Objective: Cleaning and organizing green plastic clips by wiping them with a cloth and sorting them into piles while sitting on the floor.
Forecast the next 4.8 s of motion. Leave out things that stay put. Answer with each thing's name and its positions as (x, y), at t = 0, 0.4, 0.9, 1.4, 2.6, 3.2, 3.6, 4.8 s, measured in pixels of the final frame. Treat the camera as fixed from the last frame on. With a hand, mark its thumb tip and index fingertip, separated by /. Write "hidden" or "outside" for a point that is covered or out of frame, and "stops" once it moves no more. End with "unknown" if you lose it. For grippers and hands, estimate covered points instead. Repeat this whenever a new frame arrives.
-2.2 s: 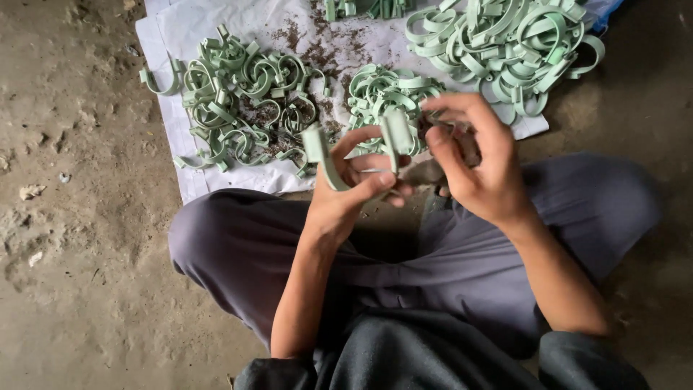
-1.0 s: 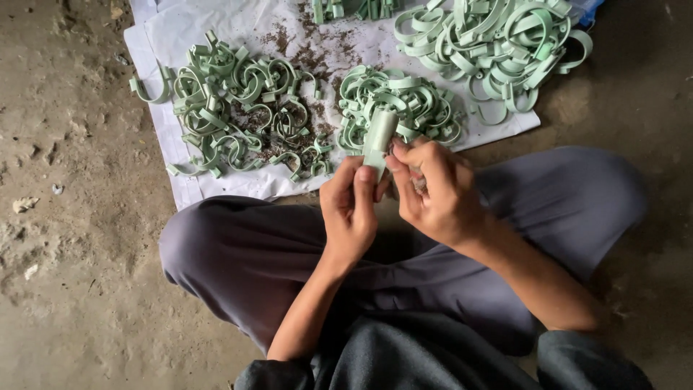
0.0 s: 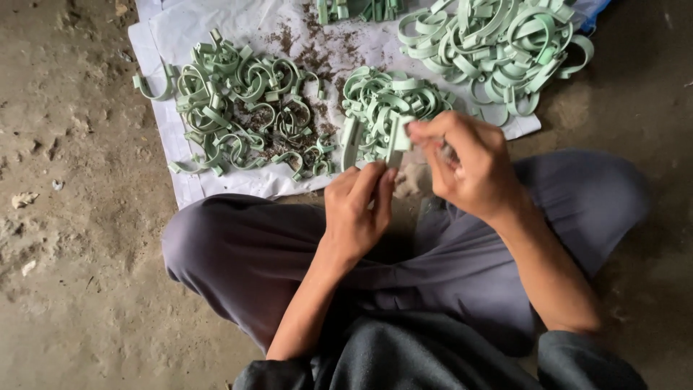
large pale green U-shaped clip: (375, 147) (411, 143) (427, 127) (406, 120) (402, 121) (398, 121) (399, 145) (367, 134)
dirty brownish cloth rag: (424, 173) (447, 146) (458, 150) (451, 159) (419, 173) (417, 169) (420, 159) (415, 181)
left hand: (391, 172)/(392, 178) (399, 200)/(404, 188) (408, 178)/(415, 172) (399, 167)/(402, 184) (392, 171)/(390, 168) (390, 172)/(386, 178) (396, 173)/(403, 181) (338, 159)/(305, 118)
right hand: (420, 131)/(412, 135) (413, 142)/(413, 100) (464, 109)/(471, 80) (440, 138)/(462, 107) (413, 108)/(401, 99) (407, 104)/(403, 99) (382, 130)/(382, 123) (393, 149)/(398, 158)

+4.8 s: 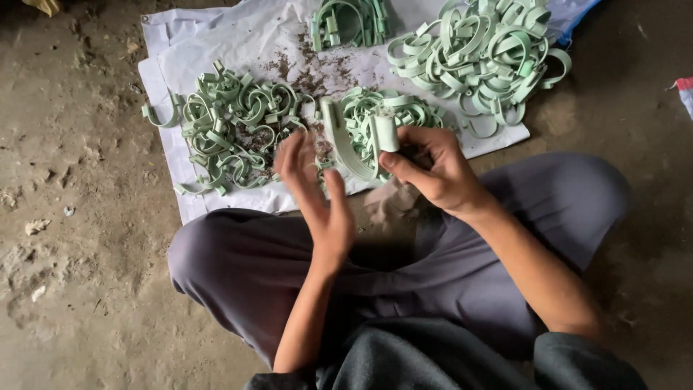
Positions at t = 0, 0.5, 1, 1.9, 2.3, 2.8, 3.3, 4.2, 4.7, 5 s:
large pale green U-shaped clip: (355, 146) (336, 143) (366, 143) (362, 182) (380, 180) (367, 191) (423, 132) (534, 39) hidden hidden
dirty brownish cloth rag: (401, 186) (406, 173) (431, 150) (408, 174) (428, 158) (421, 143) (382, 156) (434, 182) (417, 175) (400, 165)
left hand: (329, 169)/(297, 134) (372, 167)/(365, 164) (355, 173)/(363, 188) (318, 154)/(333, 162) (428, 189)/(426, 179) (405, 196)/(403, 154) (393, 159)/(397, 174) (451, 251)/(435, 183) (452, 233)/(417, 180) (416, 202)/(412, 189)
right hand: (379, 159)/(384, 166) (417, 133)/(413, 124) (433, 109)/(426, 81) (397, 148)/(402, 144) (402, 157)/(411, 157) (427, 171)/(434, 152) (448, 184)/(490, 173) (528, 55)/(540, 58) (486, 29)/(487, 44) (460, 60)/(456, 94)

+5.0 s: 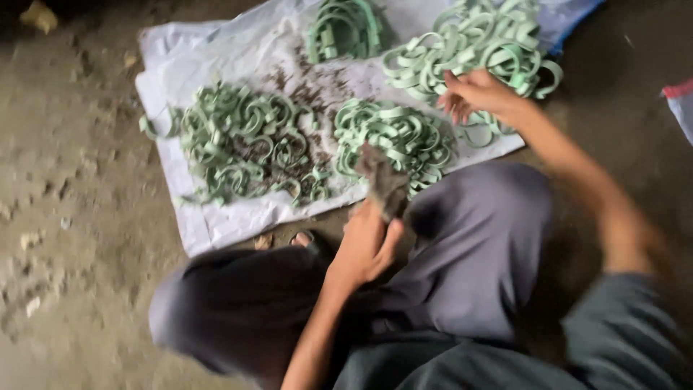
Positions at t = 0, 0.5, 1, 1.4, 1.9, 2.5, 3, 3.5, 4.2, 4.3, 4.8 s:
dirty brownish cloth rag: (382, 182) (351, 188) (234, 229) (233, 209) (281, 179) (258, 204) (298, 198) (275, 193) (301, 178) (303, 188) (268, 189)
left hand: (398, 220)/(395, 206) (318, 233)/(317, 229) (154, 223)/(146, 211) (135, 186)/(139, 208) (224, 180)/(230, 179) (155, 181)/(185, 191) (293, 190)/(276, 184) (210, 181)/(241, 184) (270, 218)/(247, 168) (298, 205)/(277, 175) (221, 178)/(243, 184)
right hand: (442, 76)/(439, 108) (356, 205)/(344, 159) (317, 221)/(336, 195) (313, 228)/(303, 148) (320, 152)/(316, 161) (319, 222)/(309, 205) (301, 178)/(318, 195) (315, 165)/(316, 181) (329, 145)/(356, 169) (316, 149)/(334, 178) (316, 167)/(281, 141)

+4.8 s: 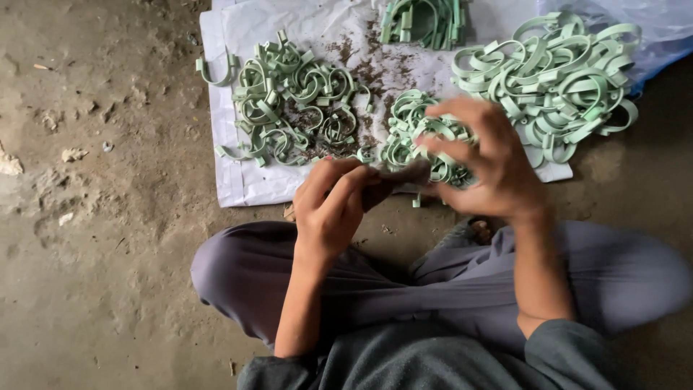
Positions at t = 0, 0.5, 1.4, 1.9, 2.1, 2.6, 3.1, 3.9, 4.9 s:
dirty brownish cloth rag: (390, 182) (399, 204) (414, 192) (442, 212) (437, 202) (383, 180) (384, 195) (408, 206) (434, 188)
small pale green U-shaped clip: hidden hidden hidden hidden hidden (252, 104) (259, 86) (378, 159) (387, 145)
left hand: (356, 163)/(372, 172) (387, 205)/(389, 181) (284, 154)/(243, 127) (232, 156)/(228, 144) (263, 159)/(252, 145) (264, 105)/(255, 115) (271, 115)/(258, 95) (383, 190)/(384, 168) (388, 181)/(398, 157)
right hand: (427, 168)/(418, 141) (407, 181)/(403, 176) (439, 171)/(417, 159) (497, 199)/(480, 179) (518, 174)/(482, 170) (453, 166)/(438, 172) (408, 214)/(407, 143) (391, 174)/(393, 168) (417, 168)/(397, 162)

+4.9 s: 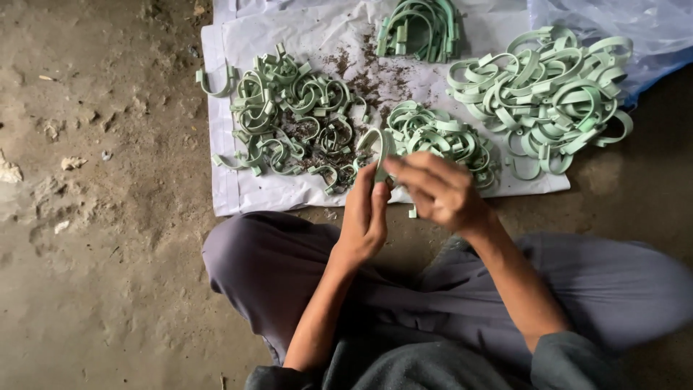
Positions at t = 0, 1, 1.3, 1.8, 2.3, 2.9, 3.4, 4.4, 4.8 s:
dirty brownish cloth rag: (424, 193) (421, 197) (415, 215) (405, 204) (413, 202) (402, 193) (412, 191) (412, 198) (405, 213)
small pale green U-shaped clip: (377, 149) (404, 167) (414, 155) (415, 158) (387, 146) (383, 139) (390, 161) (383, 161) (387, 149)
left hand: (378, 186)/(388, 162) (365, 196)/(383, 175) (396, 192)/(382, 168) (389, 185)/(383, 164) (364, 179)/(373, 176) (372, 176)/(383, 166) (383, 181)/(393, 177) (380, 179)/(391, 184) (372, 182)/(384, 190)
right hand: (408, 173)/(387, 166) (408, 162)/(400, 171) (394, 158)/(412, 180) (382, 162)/(387, 160) (402, 158)/(405, 155) (387, 172)/(381, 166) (394, 162)/(390, 158) (410, 156)/(388, 144) (398, 168)/(380, 156)

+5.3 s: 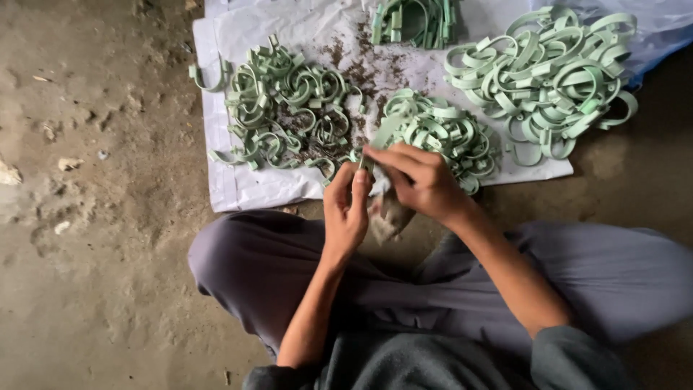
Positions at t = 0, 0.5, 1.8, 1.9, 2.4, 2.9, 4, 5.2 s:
dirty brownish cloth rag: (390, 206) (393, 201) (397, 195) (400, 195) (401, 193) (404, 183) (404, 177) (410, 176)
small pale green U-shaped clip: (380, 138) (379, 139) (393, 132) (386, 155) (370, 166) (377, 173) (360, 170) (388, 173)
left hand: (358, 172)/(372, 184) (353, 175)/(369, 188) (392, 185)/(360, 154) (380, 180)/(380, 173) (369, 189)/(368, 196) (378, 198)/(375, 195) (365, 183)/(374, 197) (396, 209)/(394, 199)
right hand: (381, 159)/(362, 149) (377, 167)/(359, 158) (397, 142)/(379, 132) (388, 150)/(369, 140) (382, 157)/(363, 153) (400, 141)/(381, 131) (422, 134)/(408, 118) (396, 153)/(398, 140)

